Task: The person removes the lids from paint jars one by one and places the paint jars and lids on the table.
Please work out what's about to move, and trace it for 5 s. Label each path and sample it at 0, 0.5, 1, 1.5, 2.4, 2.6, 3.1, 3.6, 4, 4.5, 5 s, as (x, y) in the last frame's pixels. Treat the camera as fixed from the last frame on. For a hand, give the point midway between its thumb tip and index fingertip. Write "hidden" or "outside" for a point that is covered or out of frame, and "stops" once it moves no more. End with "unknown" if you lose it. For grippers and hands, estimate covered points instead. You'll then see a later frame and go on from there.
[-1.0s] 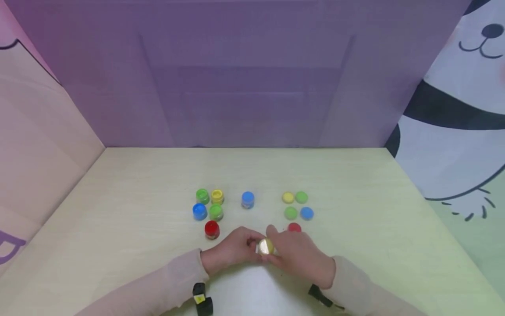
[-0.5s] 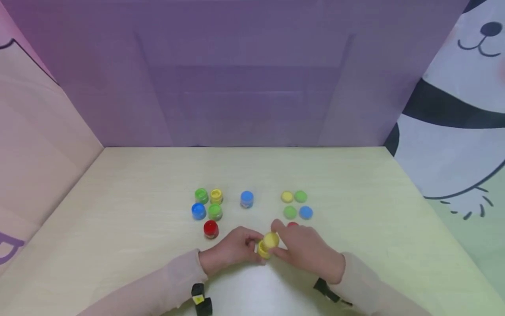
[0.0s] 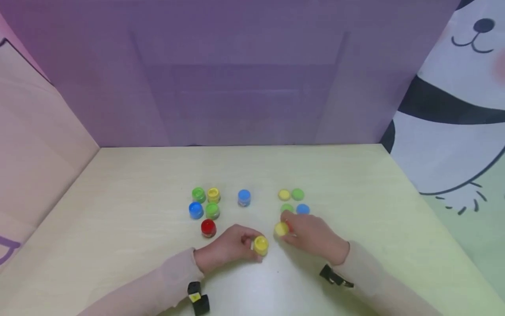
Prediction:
yellow paint jar: (261, 246) (252, 247) (235, 247) (212, 236) (188, 223) (189, 225) (193, 228) stops
yellow jar lid: (282, 229) (297, 225) (305, 223) (309, 224) hidden hidden hidden hidden hidden hidden hidden
left hand: (266, 248) (258, 250) (241, 249) (219, 236) (195, 224) (195, 226) (198, 230) (200, 230) (197, 229) (190, 225) (197, 222)
right hand: (284, 233) (298, 225) (306, 224) (311, 226) (283, 217) (271, 214) (249, 198) stops

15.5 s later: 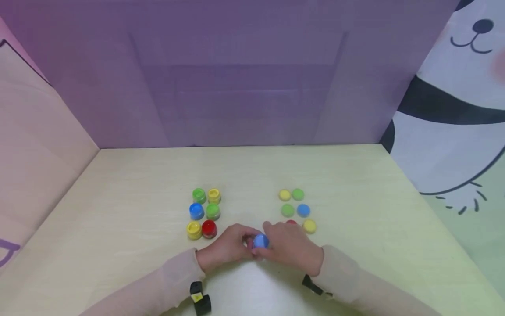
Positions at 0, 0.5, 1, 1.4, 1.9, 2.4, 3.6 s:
blue paint jar: (260, 247) (261, 247) (261, 247) (260, 245) (260, 246) (260, 247) (245, 248)
blue jar lid: (261, 241) (261, 241) (261, 241) (261, 241) (261, 241) (262, 239) (278, 245)
left hand: (264, 248) (266, 248) (266, 248) (263, 249) (265, 249) (266, 249) (251, 249)
right hand: (261, 246) (261, 244) (259, 242) (261, 246) (264, 245) (265, 241) (281, 246)

